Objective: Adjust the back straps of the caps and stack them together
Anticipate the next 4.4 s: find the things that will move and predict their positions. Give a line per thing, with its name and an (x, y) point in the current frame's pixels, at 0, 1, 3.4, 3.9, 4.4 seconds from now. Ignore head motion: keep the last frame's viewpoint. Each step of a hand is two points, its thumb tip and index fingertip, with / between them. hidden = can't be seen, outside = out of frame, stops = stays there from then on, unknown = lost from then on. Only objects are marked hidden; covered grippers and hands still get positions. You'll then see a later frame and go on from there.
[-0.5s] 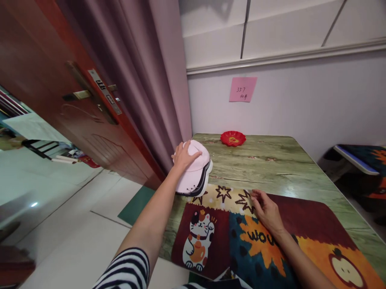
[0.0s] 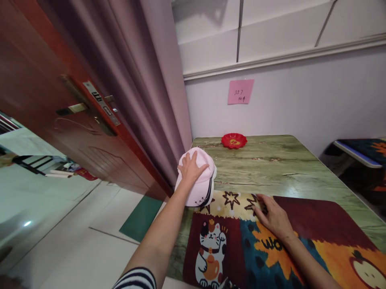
left hand: (208, 165)/(196, 152) (207, 175)/(186, 159) (243, 140)/(256, 162) (249, 144)/(259, 165) (212, 196)/(209, 195)

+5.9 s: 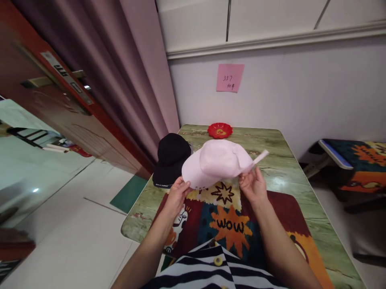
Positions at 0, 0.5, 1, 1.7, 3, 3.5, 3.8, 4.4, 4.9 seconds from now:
pink baseball cap: (218, 163) (219, 180) (227, 178) (217, 167) (213, 165) stops
left hand: (192, 181)/(189, 179) (193, 171)/(201, 173) (219, 197)/(220, 176) (212, 172)/(216, 167) (215, 169)/(212, 166) (219, 170)/(217, 164) (217, 167)/(218, 163) stops
right hand: (256, 164)/(248, 165) (234, 175)/(236, 180) (245, 174)/(239, 173) (225, 168)/(225, 172) (220, 165)/(218, 168) (217, 165)/(219, 169) (219, 163)/(220, 165) (223, 160)/(223, 167) (219, 162)/(222, 170)

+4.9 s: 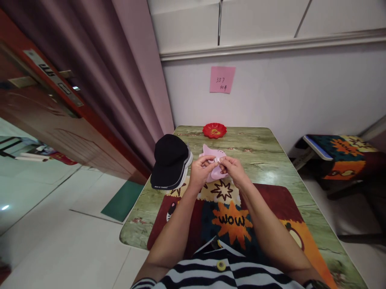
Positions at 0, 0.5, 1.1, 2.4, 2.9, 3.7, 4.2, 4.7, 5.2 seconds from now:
left hand: (218, 164)/(216, 159) (219, 164)/(217, 160) (220, 168)/(217, 162) (218, 168)/(217, 162) (220, 169)/(218, 163) (215, 163)/(212, 168) (209, 161)/(207, 161) (208, 163)/(205, 165) (211, 165)/(207, 165)
right hand: (219, 159)/(222, 167) (219, 161)/(221, 167) (219, 163)/(221, 168) (220, 162)/(220, 166) (219, 164)/(220, 168) (213, 169)/(211, 162) (213, 169)/(212, 163) (221, 170)/(216, 163) (210, 168)/(208, 162)

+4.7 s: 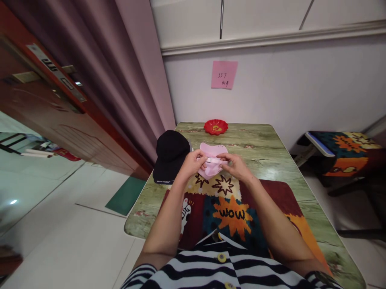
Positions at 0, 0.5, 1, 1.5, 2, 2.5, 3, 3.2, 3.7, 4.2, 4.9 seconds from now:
left hand: (209, 158)/(205, 160) (212, 159)/(208, 160) (212, 159)/(207, 161) (215, 163)/(211, 157) (218, 161)/(216, 157) (217, 160)/(215, 153) (216, 160)/(216, 155) (217, 160)/(217, 156) (217, 161)/(217, 157) (216, 162)/(217, 158) (218, 166)/(219, 162)
right hand: (222, 165)/(217, 158) (211, 162)/(208, 157) (213, 161)/(207, 158) (212, 158)/(213, 158) (218, 153)/(219, 157) (217, 151)/(219, 154) (219, 154)/(219, 157) (217, 154)/(219, 157) (220, 155)/(222, 158) (218, 159)/(220, 160) (219, 164)/(221, 165)

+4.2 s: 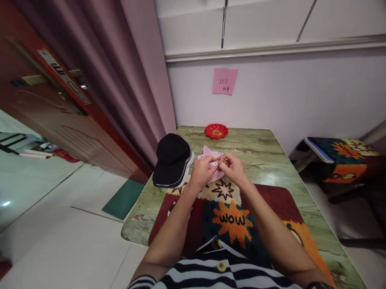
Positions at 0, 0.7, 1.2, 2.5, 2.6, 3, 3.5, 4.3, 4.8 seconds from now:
left hand: (217, 166)/(218, 162) (218, 171)/(220, 166) (218, 171)/(220, 167) (213, 167)/(212, 168) (214, 166)/(213, 169) (216, 167)/(213, 170) (217, 169)/(214, 168) (212, 169)/(211, 169) (210, 169)/(210, 170)
right hand: (219, 163)/(221, 164) (220, 168)/(221, 169) (220, 169)/(221, 170) (216, 165)/(218, 167) (216, 166)/(217, 168) (216, 166)/(218, 168) (216, 165)/(217, 167) (215, 170)/(210, 163) (212, 169)/(209, 164)

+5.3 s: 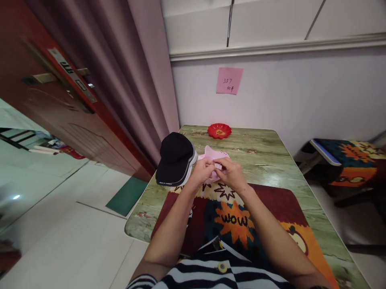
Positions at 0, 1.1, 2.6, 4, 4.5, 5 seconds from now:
left hand: (213, 169)/(213, 169) (216, 164)/(218, 161) (216, 165)/(213, 164) (214, 162)/(211, 164) (219, 163)/(214, 164) (217, 162)/(212, 163)

